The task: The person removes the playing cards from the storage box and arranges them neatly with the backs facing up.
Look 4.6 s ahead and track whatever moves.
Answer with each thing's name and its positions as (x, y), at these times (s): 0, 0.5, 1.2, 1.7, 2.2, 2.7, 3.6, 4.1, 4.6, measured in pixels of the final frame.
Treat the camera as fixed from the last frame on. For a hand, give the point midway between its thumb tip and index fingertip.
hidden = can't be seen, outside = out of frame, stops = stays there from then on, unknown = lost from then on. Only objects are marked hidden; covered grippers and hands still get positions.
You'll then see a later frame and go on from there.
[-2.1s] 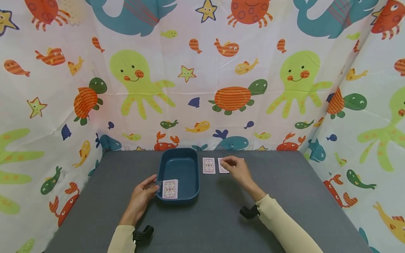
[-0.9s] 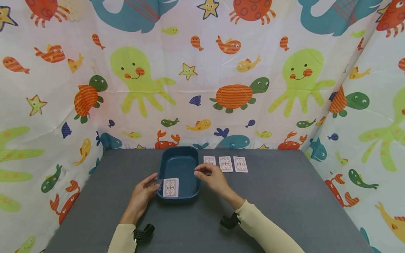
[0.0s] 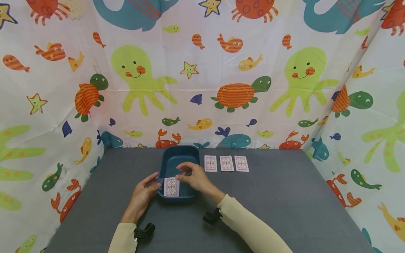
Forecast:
red-backed playing card: (171, 187) (171, 187) (171, 187) (171, 187) (171, 186) (171, 183) (172, 175) (177, 175) (188, 175)
right hand: (178, 172) (173, 175) (173, 177) (174, 178) (175, 181) (176, 176) (177, 165) (182, 164) (192, 164)

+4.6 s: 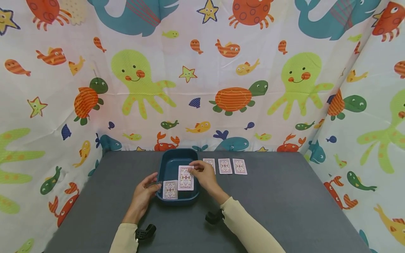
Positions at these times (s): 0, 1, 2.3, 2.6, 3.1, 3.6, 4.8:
red-backed playing card: (186, 178) (213, 173) (246, 169) (251, 168) (255, 167) stops
right hand: (191, 167) (216, 162) (250, 159) (254, 158) (258, 158) stops

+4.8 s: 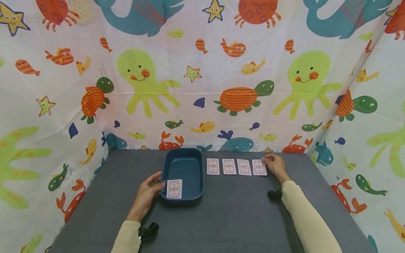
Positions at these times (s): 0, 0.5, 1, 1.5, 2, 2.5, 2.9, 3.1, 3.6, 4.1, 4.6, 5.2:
right hand: (265, 158) (265, 155) (261, 152) (253, 155) (243, 160) (235, 159) (225, 160) (220, 160) (206, 162) (191, 169) (179, 173) (176, 174)

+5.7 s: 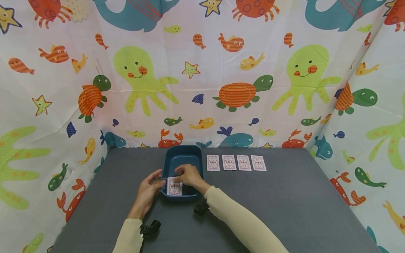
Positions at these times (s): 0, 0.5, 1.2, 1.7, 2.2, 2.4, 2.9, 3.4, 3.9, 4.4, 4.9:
red-backed playing card: (175, 186) (175, 186) (173, 184) (174, 181) (175, 177) (176, 176) (183, 176) (191, 178) (204, 179) (214, 177) (215, 179)
right hand: (176, 176) (178, 181) (177, 175) (178, 170) (179, 165) (181, 163) (188, 163) (196, 166) (209, 167) (218, 165) (220, 167)

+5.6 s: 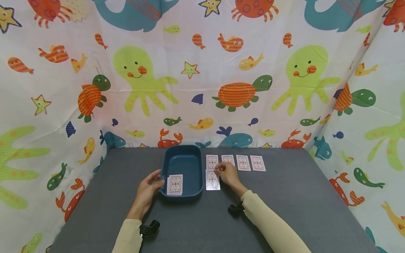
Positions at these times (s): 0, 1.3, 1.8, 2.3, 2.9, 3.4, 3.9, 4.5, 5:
right hand: (217, 170) (216, 166) (216, 164) (210, 163) (195, 165) (186, 166) (180, 165) (178, 169) (178, 173)

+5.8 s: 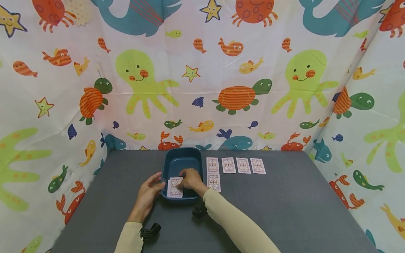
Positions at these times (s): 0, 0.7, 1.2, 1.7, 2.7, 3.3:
red-backed playing card: (177, 186) (176, 186) (174, 185) (174, 179) (179, 175) (190, 181)
right hand: (181, 180) (182, 180) (181, 175) (181, 168) (187, 164) (197, 168)

